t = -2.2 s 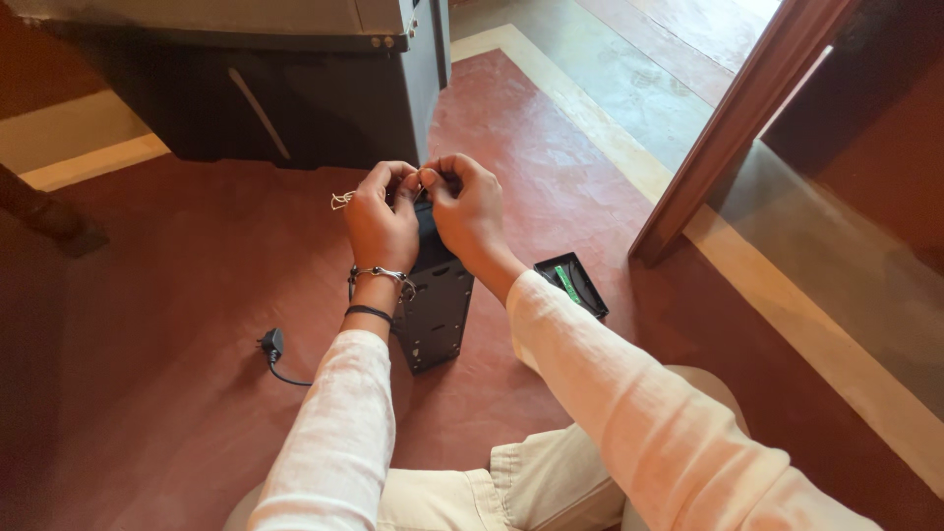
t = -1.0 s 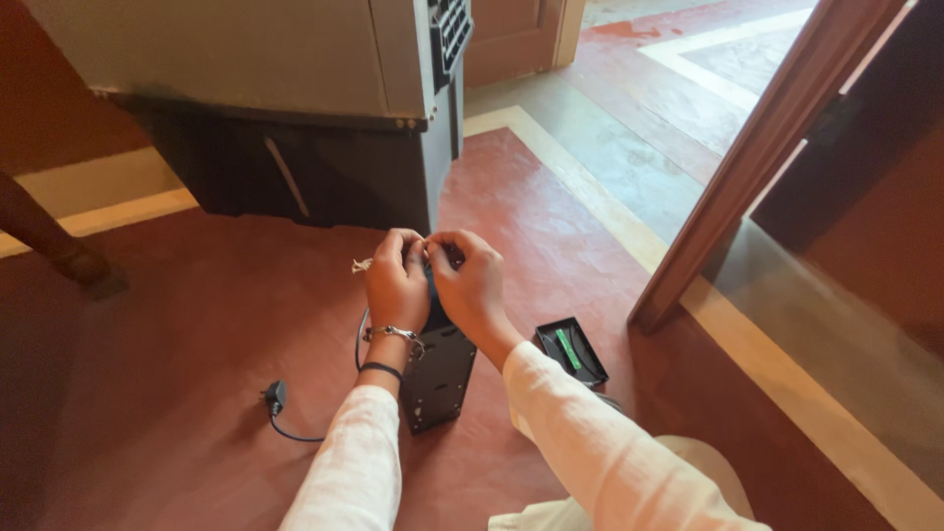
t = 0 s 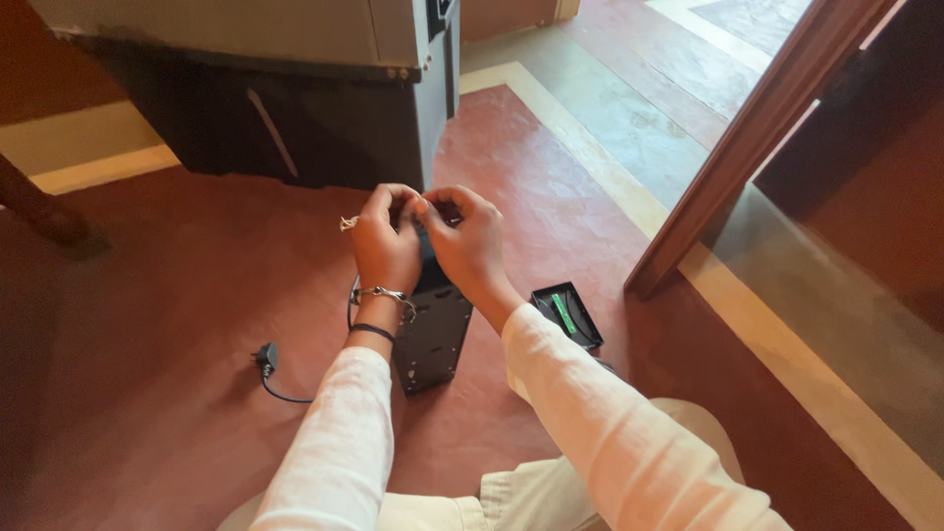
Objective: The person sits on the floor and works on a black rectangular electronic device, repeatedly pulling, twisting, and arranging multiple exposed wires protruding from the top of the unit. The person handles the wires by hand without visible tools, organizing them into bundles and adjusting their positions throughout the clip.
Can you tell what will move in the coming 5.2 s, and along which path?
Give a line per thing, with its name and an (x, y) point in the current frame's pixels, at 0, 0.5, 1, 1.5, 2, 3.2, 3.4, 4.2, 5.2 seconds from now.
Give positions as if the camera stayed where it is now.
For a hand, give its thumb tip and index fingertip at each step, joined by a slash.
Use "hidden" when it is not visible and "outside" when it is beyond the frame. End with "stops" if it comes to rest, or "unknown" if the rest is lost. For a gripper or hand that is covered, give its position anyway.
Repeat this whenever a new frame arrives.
left hand: (411, 199)/(413, 197) (413, 203)/(413, 200) (410, 204)/(414, 202) (406, 202)/(410, 200) (409, 206)/(412, 202) (404, 201)/(400, 199) (398, 212)/(406, 206) (408, 198)/(405, 190) (397, 196)/(397, 187)
right hand: (421, 202)/(427, 200) (413, 206)/(417, 206) (423, 193)/(413, 207) (412, 205)/(406, 207) (415, 206)/(414, 211) (428, 198)/(426, 191) (433, 200)/(430, 190) (417, 216)/(437, 192) (411, 221)/(409, 209)

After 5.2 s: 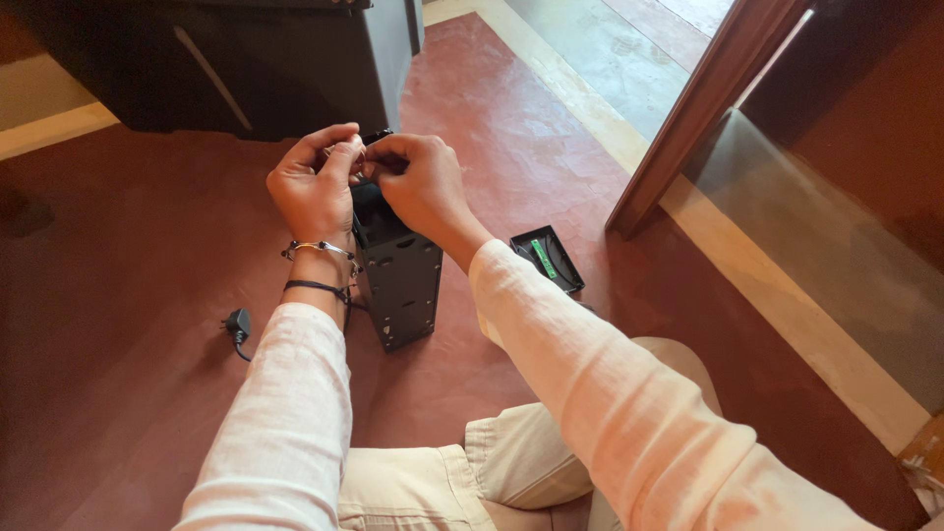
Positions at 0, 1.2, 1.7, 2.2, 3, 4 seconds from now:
bundle of thin pale wires: (360, 161) (356, 162) (356, 160) (344, 156) (374, 150) (360, 140)
left hand: (353, 138)/(351, 128) (349, 139)/(345, 119) (350, 137)/(355, 130) (247, 161)/(235, 120) (369, 142)/(363, 130) (371, 158)/(366, 152)
right hand: (370, 165)/(368, 152) (368, 166)/(366, 152) (366, 170)/(368, 158) (392, 145)/(380, 129) (370, 170)/(376, 145) (393, 148)/(379, 127)

